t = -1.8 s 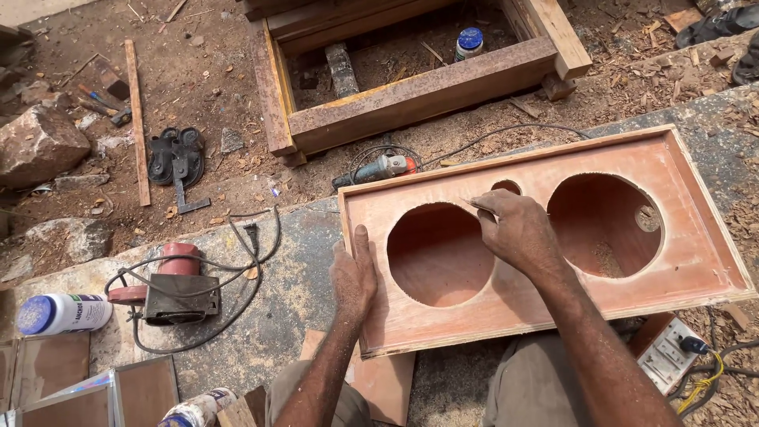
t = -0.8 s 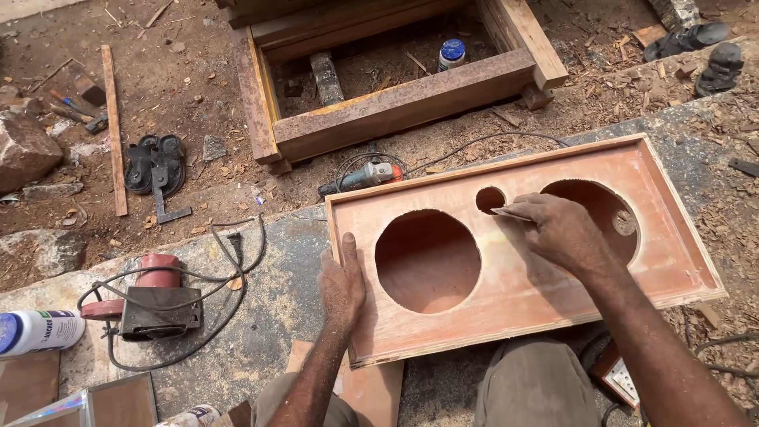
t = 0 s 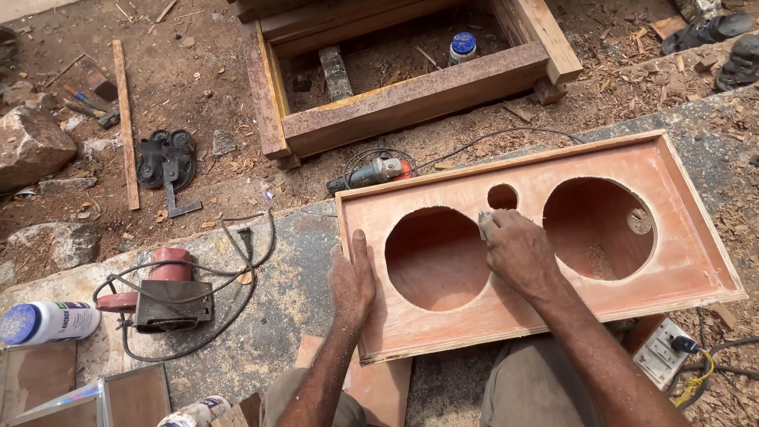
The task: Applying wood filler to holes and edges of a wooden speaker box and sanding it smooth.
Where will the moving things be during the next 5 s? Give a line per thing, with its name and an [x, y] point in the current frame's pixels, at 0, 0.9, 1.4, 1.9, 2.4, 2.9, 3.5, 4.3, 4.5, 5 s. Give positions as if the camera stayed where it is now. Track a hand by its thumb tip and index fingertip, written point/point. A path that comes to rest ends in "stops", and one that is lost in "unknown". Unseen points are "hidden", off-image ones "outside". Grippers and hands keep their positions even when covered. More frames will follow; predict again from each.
wooden speaker box: [522, 246] [440, 272] [493, 247] [503, 252] [499, 246] [504, 255] [495, 256] [502, 255] [502, 257] [508, 253]
small metal putty scraper: [485, 224] hidden hidden [629, 160] [693, 275] [635, 158] [706, 280] outside [709, 308] [650, 331]
left hand: [359, 236]/[335, 252] [365, 220]/[364, 230] [341, 238]/[341, 255] [346, 238]/[325, 259] [345, 237]/[336, 259] [349, 240]/[339, 256] [350, 239]/[341, 257] [352, 237]/[338, 255] [351, 237]/[337, 255] [358, 231]/[343, 248]

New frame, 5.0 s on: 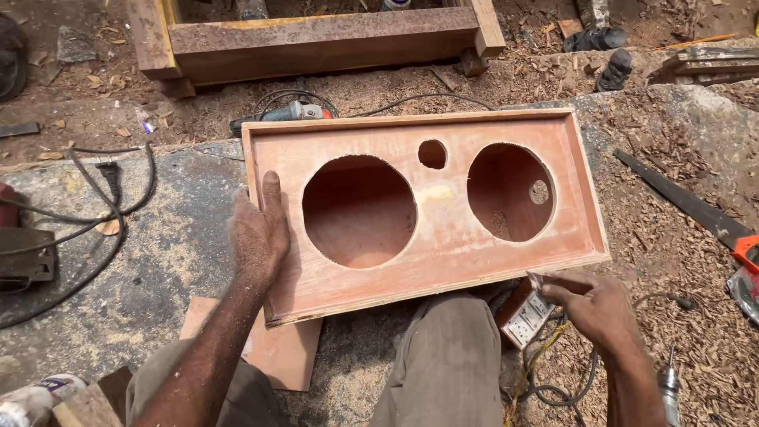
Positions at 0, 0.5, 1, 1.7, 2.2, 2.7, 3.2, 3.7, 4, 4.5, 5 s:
wooden speaker box: [435, 209] [451, 210] [449, 226] [447, 216] [445, 187] [491, 228] [456, 225] [413, 255] [410, 251] [406, 240] [409, 236]
small metal putty scraper: [541, 282] [554, 327] [558, 293] [503, 283] [536, 176] [643, 378] [544, 303] [587, 239] [556, 211] [553, 173] [422, 147]
left hand: [272, 172]/[250, 195] [261, 180]/[235, 190] [225, 175]/[222, 175] [304, 115]/[266, 108] [314, 233]/[301, 252] [489, 256]/[451, 270] [423, 205]/[403, 194] [393, 280]/[359, 295] [390, 270]/[363, 293] [392, 268]/[364, 293] [391, 266]/[375, 280]
right hand: [556, 288]/[559, 277] [566, 331]/[555, 315] [549, 305]/[562, 287] [512, 296]/[519, 279] [544, 182]/[540, 172] [675, 381]/[680, 361] [585, 297]/[584, 288] [594, 249]/[599, 240] [556, 217]/[558, 216] [551, 179]/[551, 174] [416, 154]/[411, 160]

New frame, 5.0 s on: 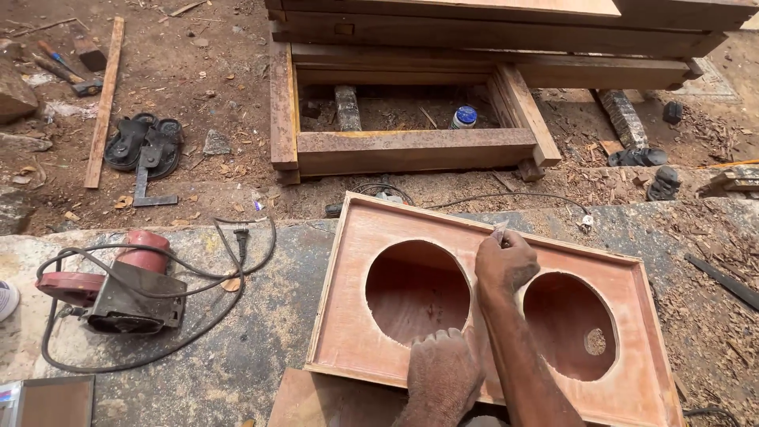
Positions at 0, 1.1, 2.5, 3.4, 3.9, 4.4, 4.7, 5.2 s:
small metal putty scraper: [500, 234] [498, 228] hidden [362, 203] [349, 266] [359, 215] [363, 270] [412, 210]
left hand: [472, 337]/[453, 351] [473, 330]/[459, 351] [474, 328]/[461, 366] unknown

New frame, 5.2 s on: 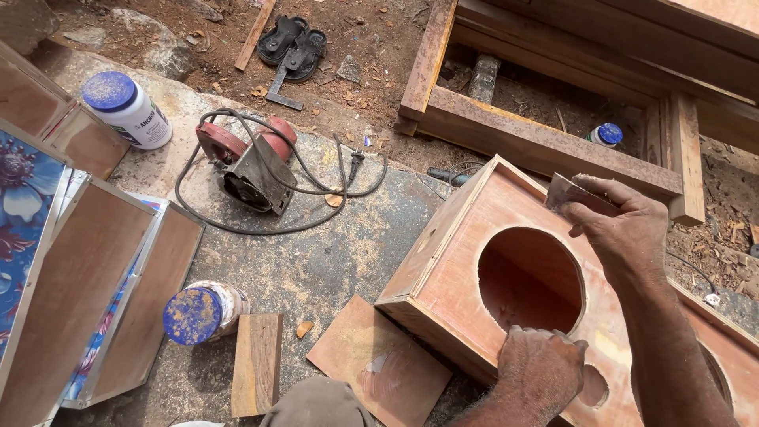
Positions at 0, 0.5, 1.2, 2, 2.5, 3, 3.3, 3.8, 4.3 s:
wooden speaker box: [587, 318] [581, 318] [555, 316] [543, 312] [550, 302] [619, 334] [629, 322] [639, 342] [571, 329]
small metal putty scraper: [569, 196] [509, 142] [492, 149] [433, 268] [451, 243] [622, 300] outside outside [491, 269]
left hand: [584, 355]/[553, 370] [589, 361]/[551, 376] [571, 384]/[554, 369] [580, 378]/[560, 366] [593, 364]/[571, 360] [621, 357]/[594, 362] [616, 332]/[574, 349] [623, 338]/[582, 352] [587, 359]/[568, 367]
right hand: [569, 206]/[576, 189] [519, 149]/[516, 136] [507, 155]/[497, 148] [467, 297]/[436, 274] [464, 242]/[456, 232] [626, 324]/[603, 295] outside outside [523, 299]/[496, 286]

